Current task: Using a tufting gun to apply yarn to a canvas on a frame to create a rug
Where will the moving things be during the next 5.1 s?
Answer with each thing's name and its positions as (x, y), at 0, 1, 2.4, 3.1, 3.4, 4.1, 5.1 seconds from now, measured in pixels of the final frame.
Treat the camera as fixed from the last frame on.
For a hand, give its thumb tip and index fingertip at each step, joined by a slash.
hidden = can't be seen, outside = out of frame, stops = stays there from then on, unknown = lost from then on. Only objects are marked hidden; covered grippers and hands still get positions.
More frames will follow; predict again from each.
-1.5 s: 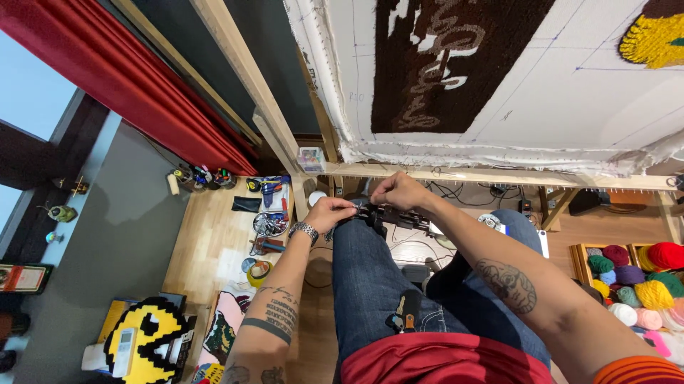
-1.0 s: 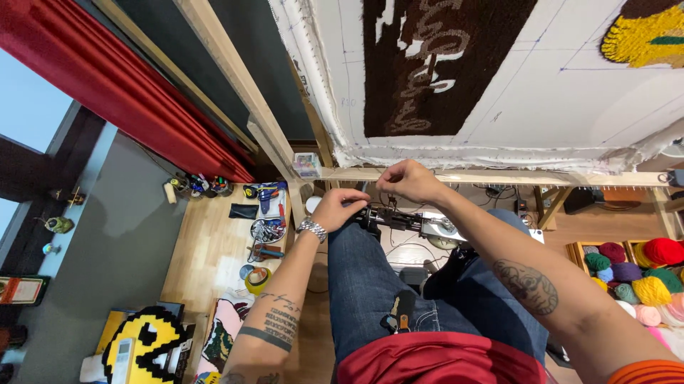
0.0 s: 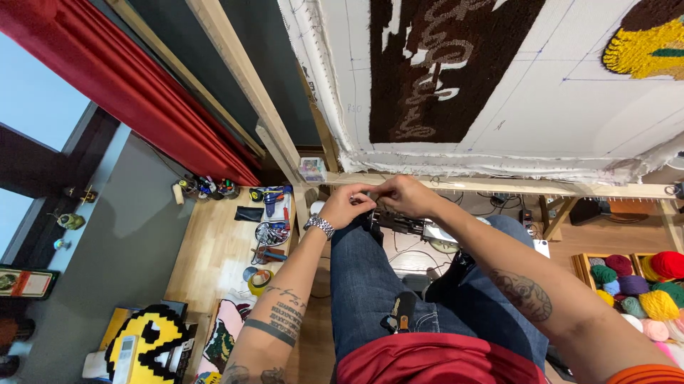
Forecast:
yarn threader with red tassel: hidden hidden hidden (331, 232) (309, 244) (358, 195) (523, 68)
dark brown yarn strand: (375, 197) (375, 196) (355, 211) (356, 212) (356, 212) (368, 178) hidden
left hand: (375, 206)/(377, 189) (375, 201)/(375, 198) (344, 220)/(347, 217) (325, 228)/(328, 225) (302, 239)/(306, 237) (357, 186)/(360, 179) (416, 108)/(414, 105)
right hand: (383, 202)/(373, 197) (377, 201)/(372, 195) (361, 214)/(363, 210) (367, 218)/(363, 211) (366, 218)/(364, 212) (379, 161)/(379, 152) outside

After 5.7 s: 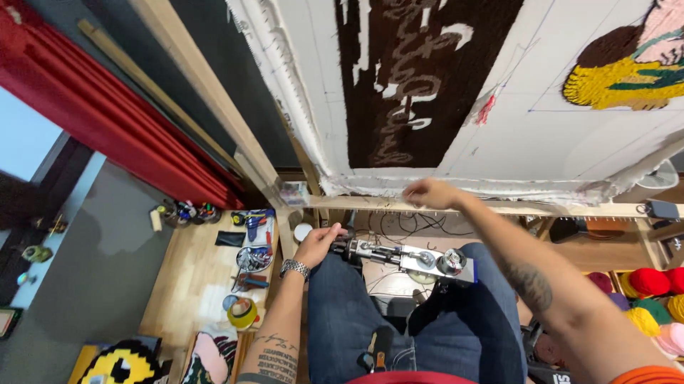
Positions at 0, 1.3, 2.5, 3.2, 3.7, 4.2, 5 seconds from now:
tufting gun with blue handle: (411, 258) (411, 269) (423, 268) (441, 219) (515, 165) (598, 102) outside
dark brown yarn strand: hidden (398, 234) hidden (412, 262) (435, 217) (483, 161) (469, 64)
left hand: (339, 224)/(345, 230) (328, 253)/(330, 243) (363, 274)/(331, 245) (353, 213)/(351, 212) (398, 153)/(399, 155) (486, 100)/(480, 91) outside
right hand: (408, 199)/(402, 197) (441, 236)/(436, 232) (470, 308)/(477, 274) (494, 260)/(500, 225) (548, 234)/(550, 225) (621, 179)/(614, 166) outside

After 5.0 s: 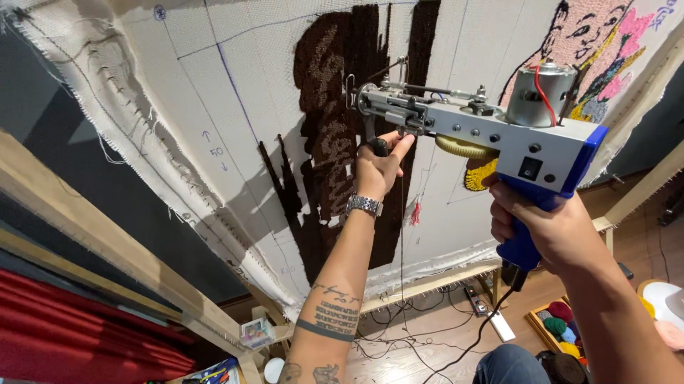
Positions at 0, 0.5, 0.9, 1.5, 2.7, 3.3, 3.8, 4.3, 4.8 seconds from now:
tufting gun with blue handle: (486, 132) (478, 130) (474, 129) (477, 130) (475, 134) (467, 131) (425, 142) (399, 143) (415, 147)
dark brown yarn strand: (403, 229) (391, 228) (387, 229) (389, 230) (388, 232) (390, 232) (376, 230) (373, 240) (379, 237)
left hand: (409, 139)/(408, 141) (401, 138)/(402, 140) (400, 138)/(398, 141) (398, 142)/(399, 146) (404, 147)/(401, 144) (403, 144)/(398, 139) (388, 140)/(383, 136) (373, 144)/(365, 137) (374, 146)/(363, 141)
right hand: (493, 194)/(497, 193) (483, 188)/(480, 187) (480, 186)/(479, 188) (483, 187)/(481, 189) (480, 190)/(480, 189) (469, 184)/(476, 182) (430, 196)/(440, 208) (404, 193)/(415, 189) (396, 199)/(396, 204)

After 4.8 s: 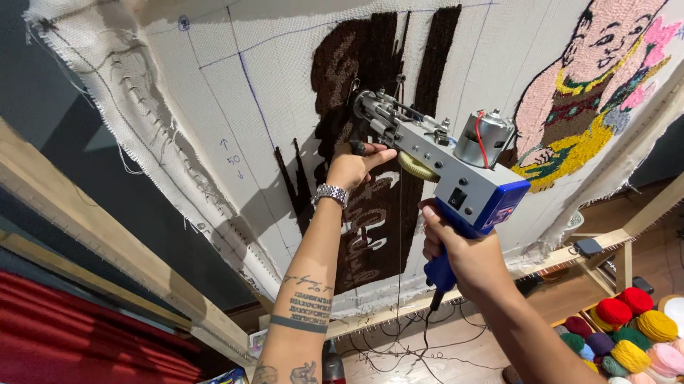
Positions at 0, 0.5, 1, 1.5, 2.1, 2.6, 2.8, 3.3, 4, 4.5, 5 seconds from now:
tufting gun with blue handle: (440, 158) (436, 154) (439, 149) (441, 146) (444, 144) (501, 145) (521, 142) (532, 147) (500, 151) (494, 150) (491, 146)
dark brown yarn strand: (400, 251) (399, 245) (402, 245) (392, 243) (410, 245) (430, 248) (422, 249) (435, 255) (414, 259) stops
left hand: (395, 156)/(383, 151) (390, 149)/(382, 142) (393, 143)/(384, 138) (395, 137)/(387, 133) (394, 131)/(388, 127) (430, 147)/(437, 147) (441, 144)/(448, 144) (443, 156)/(447, 155) (433, 168)/(434, 171) (432, 168)/(434, 166) (435, 165)/(435, 163)
right hand: (423, 212)/(422, 218) (421, 204)/(423, 213) (425, 201)/(425, 207) (425, 196)/(427, 204) (432, 195)/(432, 201) (499, 218)/(483, 196) (521, 222)/(505, 203) (531, 226)/(513, 210) (507, 225)/(487, 207) (502, 218)/(483, 202) (501, 216)/(482, 201)

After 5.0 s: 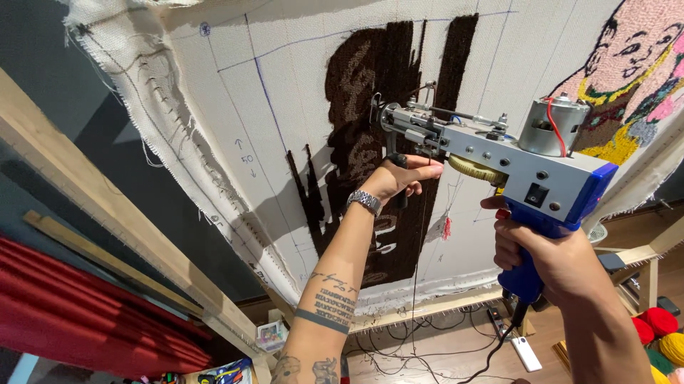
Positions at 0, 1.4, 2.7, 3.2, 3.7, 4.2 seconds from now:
tufting gun with blue handle: (495, 154) (447, 156) (451, 155) (462, 161) (449, 157) (450, 153)
left hand: (439, 169)/(440, 168) (401, 154)/(394, 153) (395, 146)/(390, 143) (411, 150)/(412, 154) (404, 146)/(407, 151) (404, 142)/(408, 148)
right hand: (499, 223)/(481, 207) (427, 216)/(425, 206) (428, 213)/(426, 205) (446, 218)/(446, 214) (434, 213)/(432, 209) (433, 210)/(427, 196)

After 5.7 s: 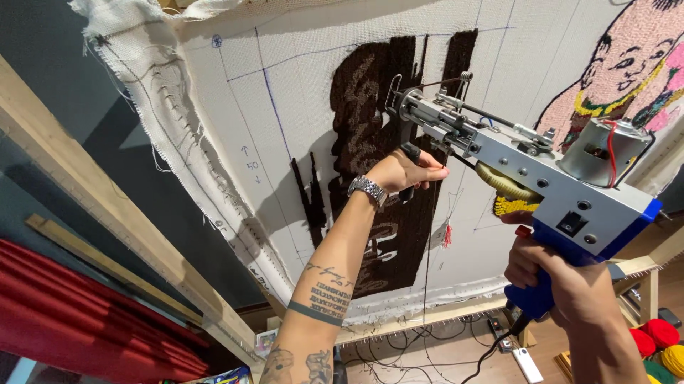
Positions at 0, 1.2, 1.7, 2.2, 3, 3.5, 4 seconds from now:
tufting gun with blue handle: (524, 169) (526, 184) (497, 171) (490, 167) (483, 164) (490, 167) (484, 164)
left hand: (447, 175)/(443, 179) (434, 193)/(434, 196) (442, 192)/(439, 183) (441, 187)/(438, 178) (441, 181)/(438, 174) stops
right hand: (518, 245)/(504, 223) (529, 262)/(514, 237) (498, 237)/(483, 225) (496, 230)/(481, 219) (487, 227)/(476, 216) (491, 232)/(481, 219) (487, 229)/(480, 213)

